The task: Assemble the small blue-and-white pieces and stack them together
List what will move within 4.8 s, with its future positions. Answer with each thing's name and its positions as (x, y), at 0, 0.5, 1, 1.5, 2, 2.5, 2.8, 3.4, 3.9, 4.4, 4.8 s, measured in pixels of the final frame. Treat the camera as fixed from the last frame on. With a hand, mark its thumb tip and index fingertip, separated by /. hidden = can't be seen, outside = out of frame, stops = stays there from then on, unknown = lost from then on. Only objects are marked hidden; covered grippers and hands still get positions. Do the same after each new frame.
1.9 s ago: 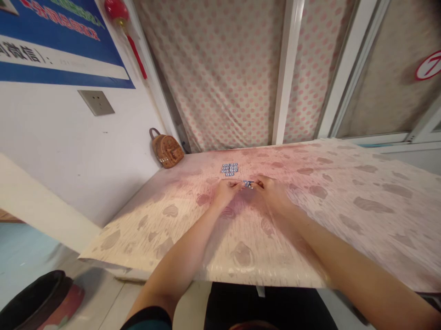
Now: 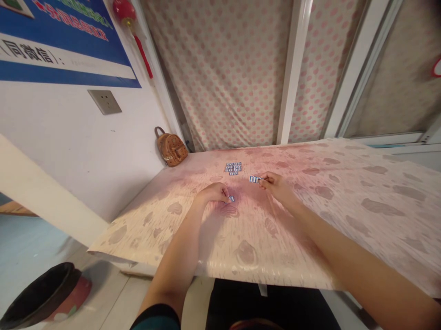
small stack of blue-and-white pieces: (255, 180) (250, 187) (248, 189) (251, 183) (251, 182) (250, 182) (250, 180) (250, 181) (249, 183) (234, 177) (224, 173)
left hand: (232, 203)/(228, 198) (250, 191)/(244, 190) (250, 191)/(244, 188) (253, 192)/(252, 180) (251, 187)/(252, 179) (252, 182)/(249, 182) (250, 180)/(246, 183) (250, 180)/(247, 183) (244, 181)/(242, 184) unknown
right hand: (260, 180)/(260, 183) (254, 187)/(257, 190) (250, 188)/(252, 193) (254, 181)/(256, 187) (254, 181)/(256, 188) (253, 181)/(255, 186) (252, 186)/(249, 175) (254, 181)/(254, 184) (254, 181)/(256, 186) (259, 178)/(260, 183) (259, 180)/(258, 183)

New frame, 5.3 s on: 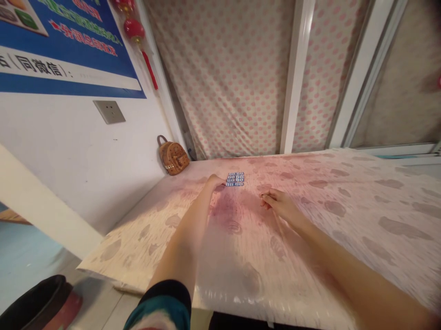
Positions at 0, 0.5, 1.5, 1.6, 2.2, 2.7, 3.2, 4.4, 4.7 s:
pile of blue-and-white pieces: (236, 179) (236, 179) (242, 181) (241, 182) (253, 199) (240, 211) (233, 215) stops
left hand: (230, 186)/(225, 184) (230, 176)/(230, 175) (238, 180)/(240, 174) (237, 178)/(238, 172) (257, 227)/(261, 210) (236, 223)/(229, 206) (241, 180)/(239, 176) (243, 184)/(247, 182) (236, 181)/(232, 179)
right hand: (261, 196)/(261, 199) (262, 195)/(261, 200) (285, 186)/(286, 195) (284, 187)/(285, 196) (332, 196)/(325, 208) (342, 201)/(337, 215) (328, 201)/(329, 215) (328, 204)/(325, 215) (328, 205)/(327, 217)

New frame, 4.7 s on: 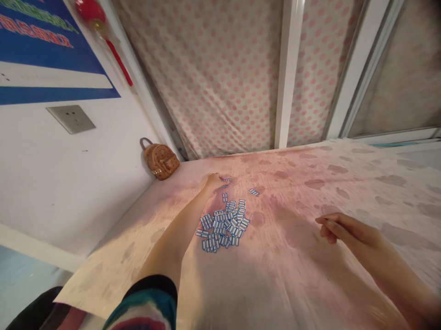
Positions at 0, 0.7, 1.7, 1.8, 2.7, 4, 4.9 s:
pile of blue-and-white pieces: (223, 227) (223, 227) (223, 227) (226, 227) (230, 222) (238, 228) (219, 240)
left hand: (229, 183)/(224, 181) (228, 187)/(223, 186) (249, 194)/(246, 192) (238, 200)/(236, 193) (260, 235)/(248, 210) (237, 223)/(226, 207) (257, 225)/(248, 218)
right hand: (325, 220)/(325, 231) (324, 220)/(322, 228) (321, 220)/(320, 229) (321, 221)/(322, 232) (287, 219)/(288, 224) (262, 211)/(255, 212) (263, 216)/(258, 216)

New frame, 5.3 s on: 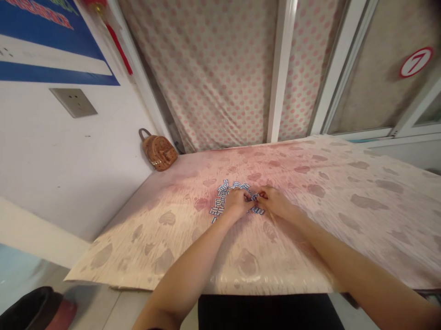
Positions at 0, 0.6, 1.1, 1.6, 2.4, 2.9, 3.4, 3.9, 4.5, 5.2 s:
small stack of blue-and-white pieces: (254, 197) (245, 181) (247, 183) (247, 184) (255, 177) (252, 180) (250, 183) (249, 192) (246, 185) (247, 186)
left hand: (254, 203)/(251, 201) (243, 179)/(244, 182) (239, 178)/(243, 182) (233, 178)/(236, 182) (222, 190)/(220, 189) (230, 181)/(228, 185) (248, 187)/(243, 190) (238, 183)/(236, 184) (243, 184)/(241, 186) (248, 187)/(246, 188)
right hand: (259, 197)/(257, 197) (247, 184)/(249, 188) (251, 185)/(253, 189) (252, 185)/(253, 188) (260, 180)/(259, 184) (257, 180)/(258, 184) (254, 183)/(255, 182) (253, 190)/(253, 190) (254, 185)/(256, 188) (253, 186)/(255, 189)

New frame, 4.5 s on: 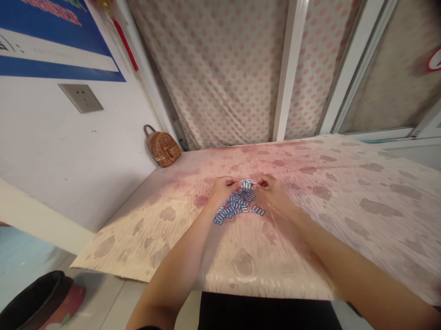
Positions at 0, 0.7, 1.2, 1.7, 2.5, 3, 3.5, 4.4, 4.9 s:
small stack of blue-and-white pieces: (247, 184) (248, 185) (249, 185) (249, 183) (241, 180) (243, 181) (247, 183) (249, 184) (239, 177)
left hand: (244, 183)/(242, 185) (249, 186)/(247, 188) (248, 184)/(245, 187) (248, 183)/(246, 186) (234, 179)/(236, 181) (237, 181)/(238, 183) (241, 182)/(243, 185) (243, 183)/(244, 185) (236, 178)/(236, 180)
right hand: (255, 185)/(257, 188) (254, 185)/(257, 188) (254, 184)/(254, 186) (254, 183)/(253, 185) (250, 199)/(251, 193) (257, 184)/(254, 187) unknown

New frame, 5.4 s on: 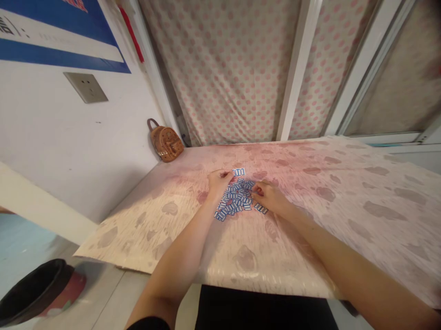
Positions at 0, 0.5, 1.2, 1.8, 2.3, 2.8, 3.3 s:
small stack of blue-and-white pieces: (239, 172) (236, 169) (239, 172) (249, 172) (248, 173) stops
left hand: (234, 172)/(236, 174) (230, 170)/(234, 173) (234, 173)/(237, 174) (244, 173)/(246, 174) stops
right hand: (254, 192)/(253, 191) (251, 186)/(249, 184) (251, 172)/(253, 176) (250, 175)/(249, 184) (249, 177)/(250, 184) (248, 177)/(242, 169) (250, 173)/(251, 178)

